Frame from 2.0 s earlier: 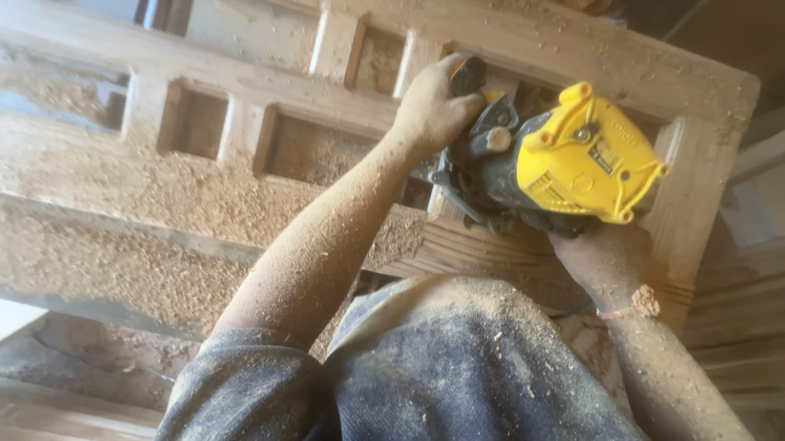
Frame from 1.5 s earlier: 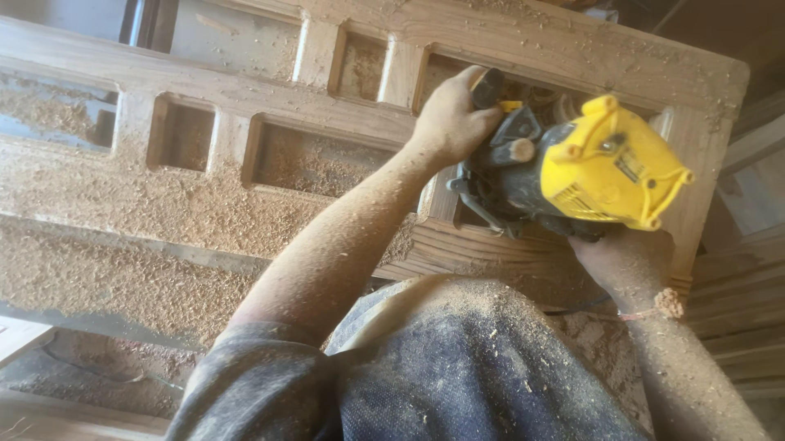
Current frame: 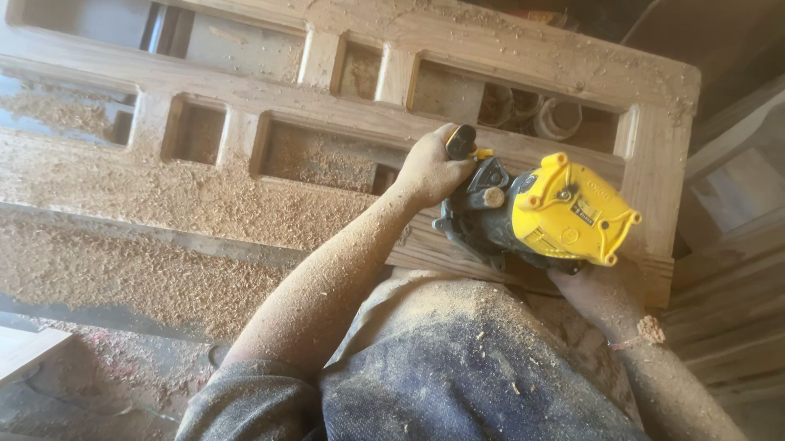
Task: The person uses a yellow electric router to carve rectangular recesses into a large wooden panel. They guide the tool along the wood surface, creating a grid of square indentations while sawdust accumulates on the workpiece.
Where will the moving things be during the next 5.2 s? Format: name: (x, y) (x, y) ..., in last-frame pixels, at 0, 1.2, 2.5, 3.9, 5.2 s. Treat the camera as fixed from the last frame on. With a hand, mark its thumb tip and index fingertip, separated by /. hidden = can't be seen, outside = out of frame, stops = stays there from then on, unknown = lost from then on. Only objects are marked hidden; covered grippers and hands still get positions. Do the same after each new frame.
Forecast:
yellow and black electric router: (546, 214) (518, 212) (522, 145) (538, 208) (478, 208)
left hand: (476, 161)/(472, 145) (435, 157)/(436, 132) (448, 91)/(445, 79) (471, 151)/(466, 137) (414, 162)/(417, 154)
right hand: (547, 261)/(557, 229) (501, 258)/(522, 225) (526, 203)/(537, 189) (545, 255)/(547, 244) (508, 251)/(521, 241)

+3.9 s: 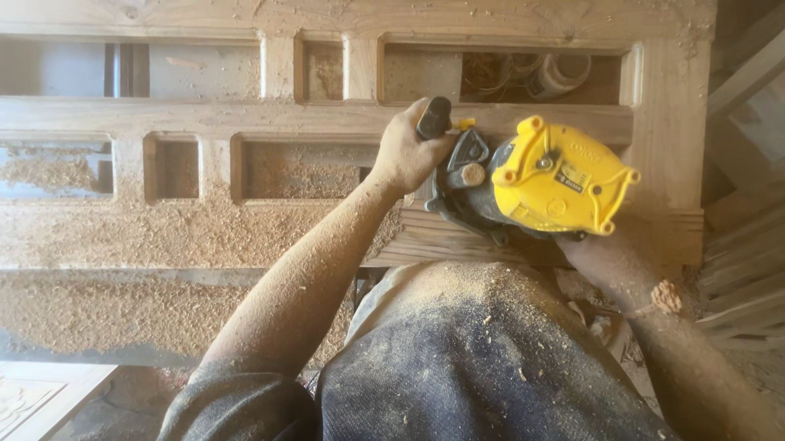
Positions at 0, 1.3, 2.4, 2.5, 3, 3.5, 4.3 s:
yellow and black electric router: (537, 183) (470, 197) (660, 209) (669, 203) (659, 188) (640, 193) (668, 195)
left hand: (452, 137)/(446, 121) (395, 159)/(397, 150) (578, 168)/(560, 137) (586, 162)/(568, 135) (571, 153)/(556, 138) (574, 150)/(560, 146) (574, 165)/(564, 134)
right hand: (555, 229)/(557, 216) (508, 237)/(522, 223) (643, 206)/(659, 180) (639, 199)/(654, 174) (662, 193)/(676, 166) (691, 194)/(711, 167) (678, 204)/(699, 181)

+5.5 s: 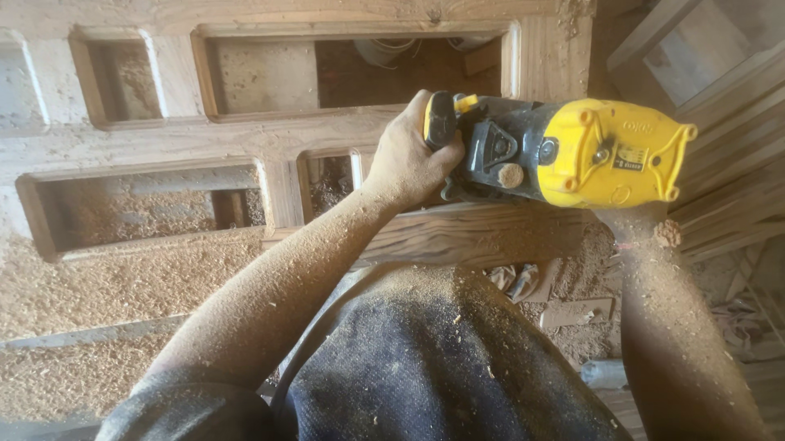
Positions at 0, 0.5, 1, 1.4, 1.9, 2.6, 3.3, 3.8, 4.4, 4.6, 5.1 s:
yellow and black electric router: (573, 152) (586, 149) (582, 152) (575, 159) (575, 186) (571, 216) (574, 212) (560, 219) (529, 218) (518, 220) (494, 224)
left hand: (455, 140)/(444, 116) (473, 131)/(461, 108) (480, 118)/(471, 98) (482, 125)/(476, 98) (483, 144)/(477, 121) (484, 166)/(488, 139) (479, 183)/(478, 149) (452, 196)/(457, 161) (418, 203)/(422, 163) (407, 204)/(411, 168) (386, 205)/(387, 169)
right hand: (661, 140)/(685, 152) (665, 98)/(711, 97) (591, 155)/(606, 126) (580, 197)/(583, 183) (591, 191)/(608, 168) (572, 231)/(599, 205) (577, 231)/(597, 209) (668, 265)/(689, 249) (582, 233)/(592, 217) (541, 245)/(551, 226) (510, 257)/(530, 229)

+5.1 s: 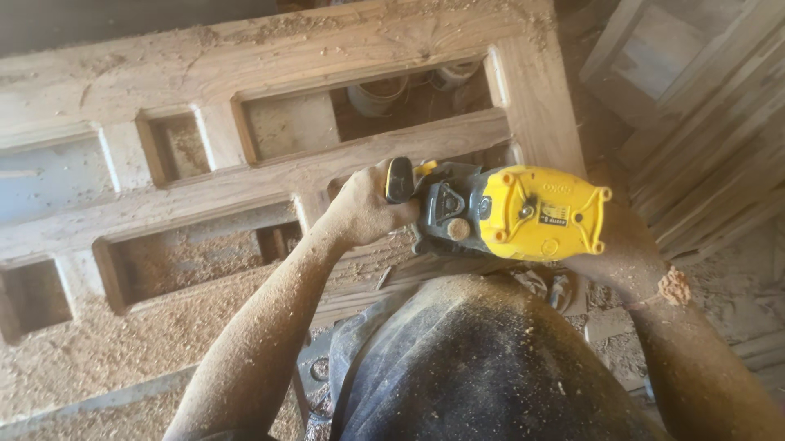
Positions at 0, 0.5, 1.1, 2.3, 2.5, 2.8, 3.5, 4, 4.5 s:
yellow and black electric router: (515, 212) (493, 215) (480, 218) (502, 211) (511, 207) (518, 198) (517, 189) (481, 192) (423, 204)
left hand: (414, 210)/(407, 182) (396, 210)/(387, 185) (381, 198)/(378, 166) (420, 145)/(371, 131) (427, 141)/(376, 135) (438, 136)/(382, 126) (434, 131)/(385, 132) (406, 140)/(371, 125) (376, 143)/(373, 116)
right hand: (537, 243)/(549, 215) (525, 249)/(536, 226) (497, 257)/(522, 255) (490, 290)/(512, 256) (494, 286)/(516, 255) (500, 279)/(524, 262) (498, 272)/(530, 263) (488, 263)/(510, 249) (461, 264)/(487, 247)

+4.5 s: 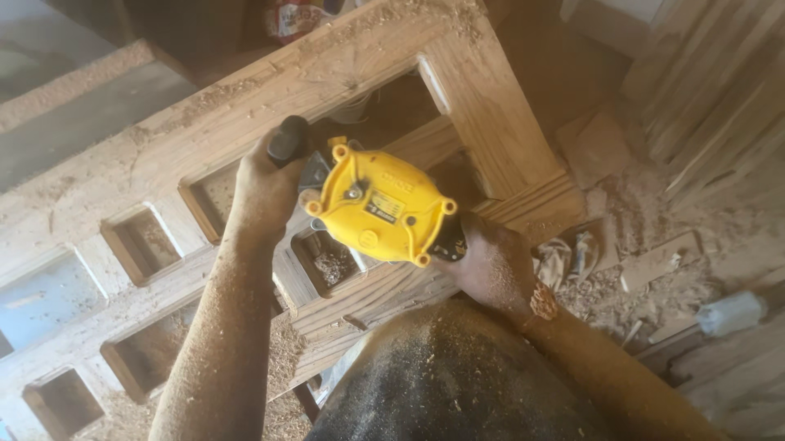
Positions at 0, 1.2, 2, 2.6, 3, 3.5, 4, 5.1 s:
yellow and black electric router: (374, 203) (454, 170) (498, 155) (513, 153) (518, 156) (532, 154) (534, 155) (527, 154)
left hand: (308, 158)/(301, 130) (367, 137)/(350, 106) (398, 125)/(379, 88) (415, 120)/(400, 83) (420, 119)/(408, 86) (427, 116)/(415, 78) (430, 118)/(416, 77) (424, 136)/(405, 104)
right hand: (428, 251)/(452, 227) (490, 226)/(511, 211) (520, 221)/(546, 179) (534, 219)/(564, 183) (535, 225)/(560, 192) (548, 225)/(590, 232) (542, 227)/(584, 208) (547, 223)/(567, 187)

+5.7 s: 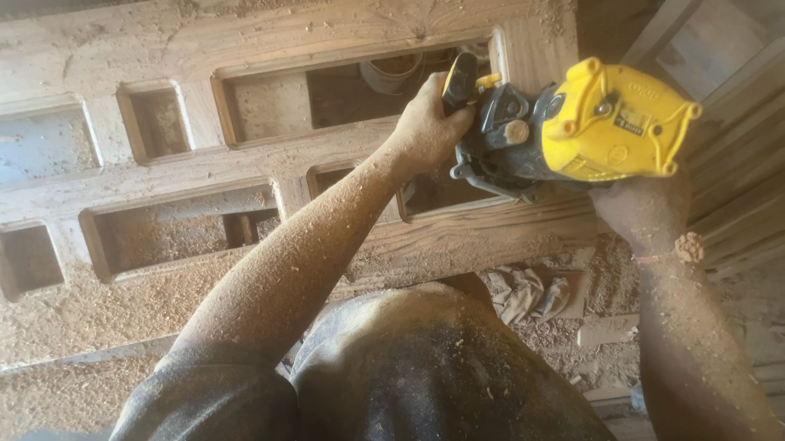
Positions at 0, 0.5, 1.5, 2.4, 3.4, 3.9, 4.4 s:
yellow and black electric router: (580, 127) (580, 175) (582, 208) (463, 226) (426, 235) (432, 223) (424, 168)
left hand: (467, 112)/(458, 84) (473, 151)/(462, 116) (478, 170)/(469, 144) (385, 173)/(386, 150) (360, 167)/(344, 140) (359, 146)/(348, 134) (350, 94)/(347, 89)
right hand: (596, 177)/(605, 143) (587, 202)/(606, 170) (584, 233)/(607, 212) (471, 252)/(505, 228) (448, 280)/(479, 238) (447, 273)/(475, 242) (447, 229)/(471, 208)

